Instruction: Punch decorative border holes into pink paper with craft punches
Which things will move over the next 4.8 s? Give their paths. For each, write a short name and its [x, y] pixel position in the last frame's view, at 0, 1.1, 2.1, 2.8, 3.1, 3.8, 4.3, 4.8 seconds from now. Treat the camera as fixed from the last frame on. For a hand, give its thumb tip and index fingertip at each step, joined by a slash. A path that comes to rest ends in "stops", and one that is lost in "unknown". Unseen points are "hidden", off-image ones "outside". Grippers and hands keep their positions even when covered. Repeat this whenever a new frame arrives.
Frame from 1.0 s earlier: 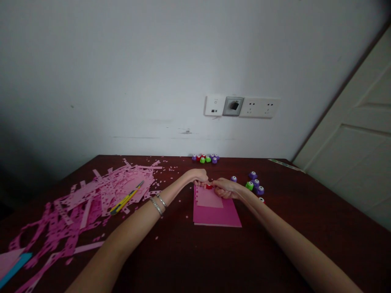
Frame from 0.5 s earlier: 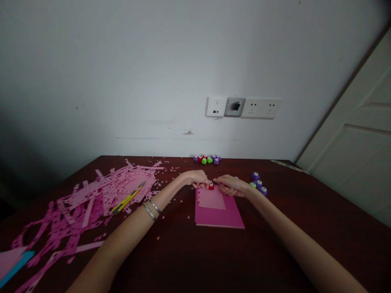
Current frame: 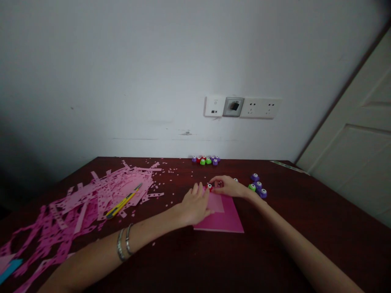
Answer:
red craft punch: [210, 187] [216, 182] hidden hidden hidden hidden [233, 179] [233, 179]
green craft punch: [203, 162] [203, 162] [203, 162] [203, 162] [203, 162] [204, 161] [206, 162] [209, 183]
left hand: [213, 209]/[207, 189] [219, 230]/[214, 201] [218, 230]/[226, 214] [199, 164]/[202, 165] [200, 163]/[203, 165] [203, 164]/[203, 165] [205, 166]/[205, 166] [208, 188]/[208, 184]

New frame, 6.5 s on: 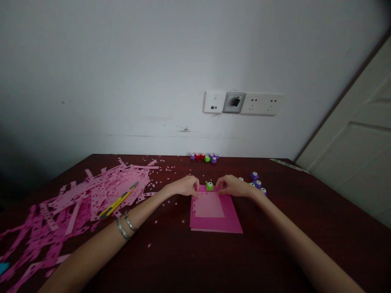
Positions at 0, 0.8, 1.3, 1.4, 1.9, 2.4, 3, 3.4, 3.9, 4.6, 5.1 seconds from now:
left hand: [199, 197]/[197, 194] [199, 192]/[201, 191] [198, 190]/[198, 191] [197, 190]/[198, 191] [198, 190]/[197, 190] [197, 190]/[197, 190] [196, 188]/[197, 189] [195, 187]/[196, 188] [196, 184]/[193, 185] [207, 203]/[198, 199] [207, 188]/[199, 191]
right hand: [219, 193]/[217, 191] [218, 190]/[219, 194] [219, 190]/[219, 194] [220, 190]/[219, 194] [219, 192]/[219, 194] [220, 190]/[219, 194] [218, 187]/[219, 191] [218, 186]/[218, 189] [218, 183]/[215, 184] [217, 186]/[208, 183] [218, 183]/[214, 182]

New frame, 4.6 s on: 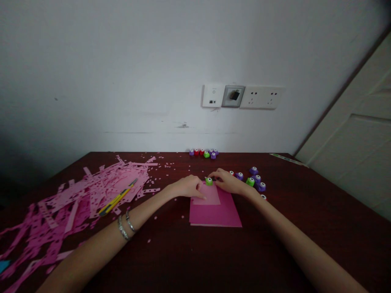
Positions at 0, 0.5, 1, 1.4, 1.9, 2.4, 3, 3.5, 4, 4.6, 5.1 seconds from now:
green craft punch: [209, 181] [209, 182] [209, 181] [209, 183] [209, 183] [209, 183] [208, 183] [208, 181] [209, 181] [217, 180] [245, 191]
left hand: [206, 199]/[197, 194] [206, 183]/[198, 187] [210, 177]/[202, 179] [211, 182]/[204, 182] [206, 181]/[205, 183] [204, 180]/[205, 183] [210, 181]/[204, 185] [212, 192]/[205, 181] [215, 224]/[211, 201] [214, 229]/[211, 204] [215, 233]/[212, 208]
right hand: [216, 181]/[208, 179] [217, 179]/[213, 177] [212, 180]/[217, 183] [212, 182]/[218, 183] [213, 181]/[219, 182] [214, 182]/[221, 182] [213, 181]/[220, 183] [213, 180]/[213, 177] [211, 185]/[209, 180] [219, 183]/[219, 179] [246, 194]/[248, 189]

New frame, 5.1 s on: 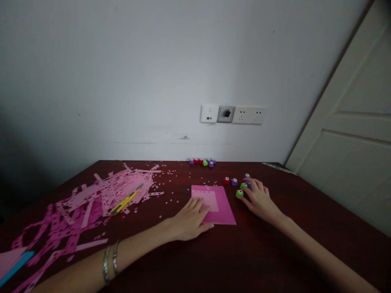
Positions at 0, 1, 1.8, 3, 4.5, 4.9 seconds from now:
purple craft punch: [211, 164] [211, 164] [212, 165] [209, 170] [208, 187] [208, 187]
left hand: [213, 226]/[210, 208] [200, 169]/[202, 170] [210, 166]/[211, 166] [210, 174]/[209, 173] [206, 189]/[205, 185] [198, 197]/[196, 192]
right hand: [240, 196]/[242, 192] [221, 169]/[220, 168] [214, 167]/[212, 166] [212, 174]/[210, 171] [213, 189]/[209, 182] [215, 192]/[217, 193]

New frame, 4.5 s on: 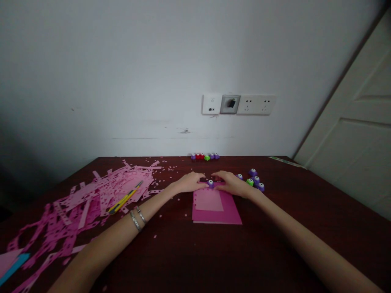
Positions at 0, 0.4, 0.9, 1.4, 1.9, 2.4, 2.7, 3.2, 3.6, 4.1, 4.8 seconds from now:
left hand: [209, 186]/[208, 181] [200, 195]/[198, 189] [198, 196]/[198, 189] [199, 196]/[197, 194] [198, 198]/[196, 192] [197, 198]/[197, 193] [197, 195]/[196, 195] [194, 191]/[194, 193] [194, 189]/[194, 191] [195, 189]/[194, 190] [193, 186]/[192, 188]
right hand: [216, 186]/[211, 178] [218, 188]/[220, 190] [217, 191]/[220, 191] [220, 193]/[219, 191] [219, 194]/[217, 190] [220, 194]/[218, 191] [220, 191]/[218, 194] [219, 191]/[220, 196] [219, 189]/[222, 193] [218, 187]/[220, 191] [216, 183]/[216, 187]

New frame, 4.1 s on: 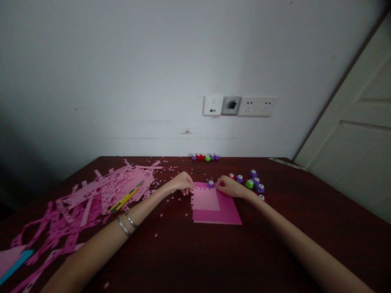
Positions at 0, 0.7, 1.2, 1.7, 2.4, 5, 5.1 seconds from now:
left hand: [195, 189]/[194, 191] [194, 187]/[193, 188] [194, 180]/[192, 181] [214, 209]/[212, 196] [207, 178]/[205, 182] unknown
right hand: [218, 188]/[220, 192] [216, 184]/[216, 187] [220, 182]/[215, 181] [219, 183]/[210, 182] [215, 176]/[217, 181] [212, 183]/[221, 186] [213, 183]/[221, 186]

